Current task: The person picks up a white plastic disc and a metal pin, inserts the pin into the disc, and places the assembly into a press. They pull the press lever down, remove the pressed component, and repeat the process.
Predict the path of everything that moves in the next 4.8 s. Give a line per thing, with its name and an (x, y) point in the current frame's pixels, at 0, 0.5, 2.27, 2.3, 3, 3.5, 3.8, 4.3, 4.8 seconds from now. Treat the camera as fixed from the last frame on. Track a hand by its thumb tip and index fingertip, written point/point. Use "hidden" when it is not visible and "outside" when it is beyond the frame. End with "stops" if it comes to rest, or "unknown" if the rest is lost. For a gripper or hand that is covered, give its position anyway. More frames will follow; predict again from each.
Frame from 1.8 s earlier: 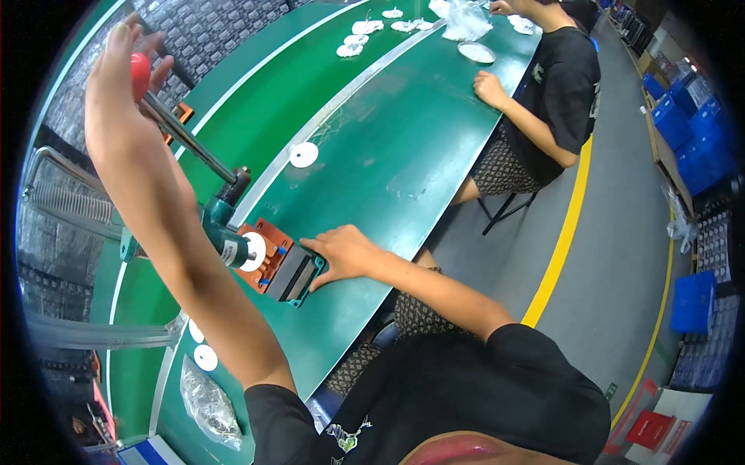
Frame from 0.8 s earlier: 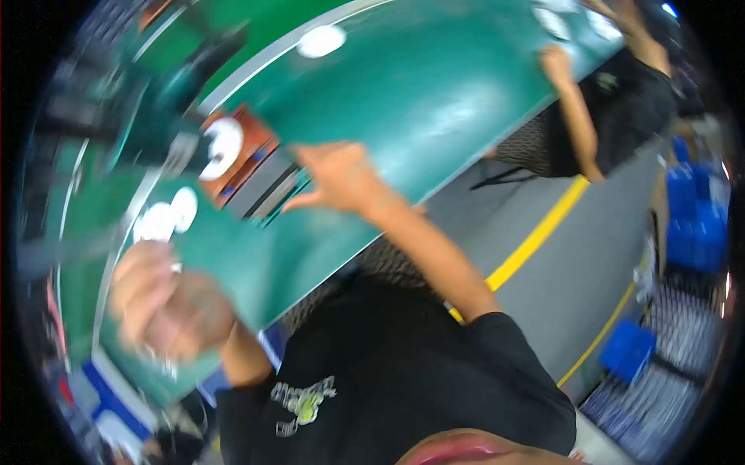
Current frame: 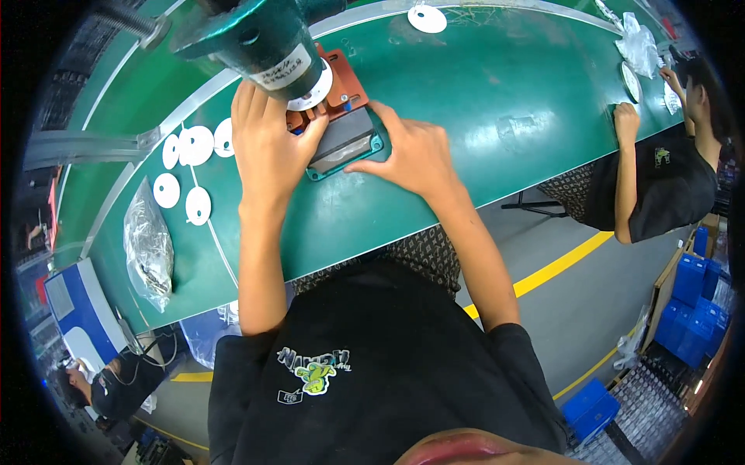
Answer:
white plastic disc: (310, 86) (316, 83) (436, 19) stops
white plastic disc: (198, 206) (198, 206) (198, 206) (198, 206) (217, 213) (293, 198) (288, 207) (297, 218) (308, 213)
left hand: (315, 116)/(294, 76) (323, 104)/(300, 62) (220, 222)/(205, 207) (220, 223)/(205, 208) (199, 227)/(193, 218) (270, 202)/(267, 202) (278, 211)/(280, 229) (313, 232)/(303, 208) (336, 222)/(320, 207)
right hand: (349, 168)/(372, 105) (354, 176)/(362, 135) (426, 33)/(462, 25) (422, 34)/(461, 26) (403, 241)/(383, 229) (404, 226)/(410, 184) (357, 199)/(348, 169) (342, 202)/(344, 174) (356, 199)/(347, 191)

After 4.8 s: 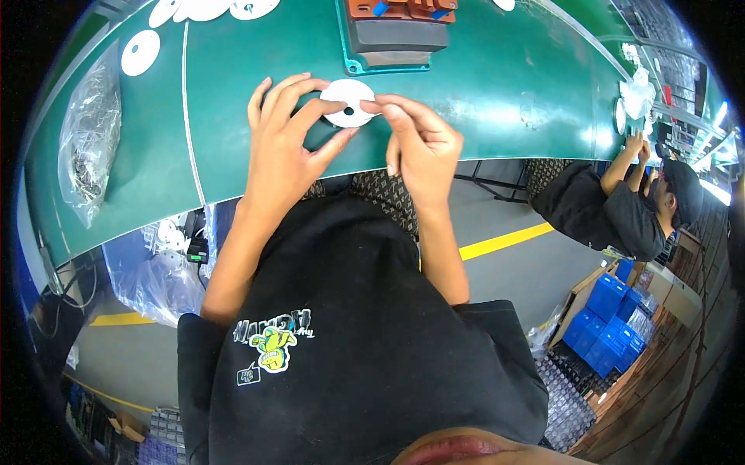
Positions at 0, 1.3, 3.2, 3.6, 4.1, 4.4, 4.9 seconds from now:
metal press lever with red knob: hidden hidden (507, 18) outside outside hidden hidden
white plastic disc: (347, 102) (347, 103) hidden outside outside outside outside
left hand: (347, 131)/(338, 108) (340, 128)/(334, 104) (659, 173)/(669, 140) (345, 35)/outside (389, 7)/outside (398, 14)/outside (398, 14)/outside
right hand: (391, 109)/(380, 99) (395, 115)/(392, 97) (347, 75)/(407, 30) (358, 81)/(422, 30) (362, 81)/(427, 29) (361, 83)/(443, 25) (362, 85)/(449, 22)

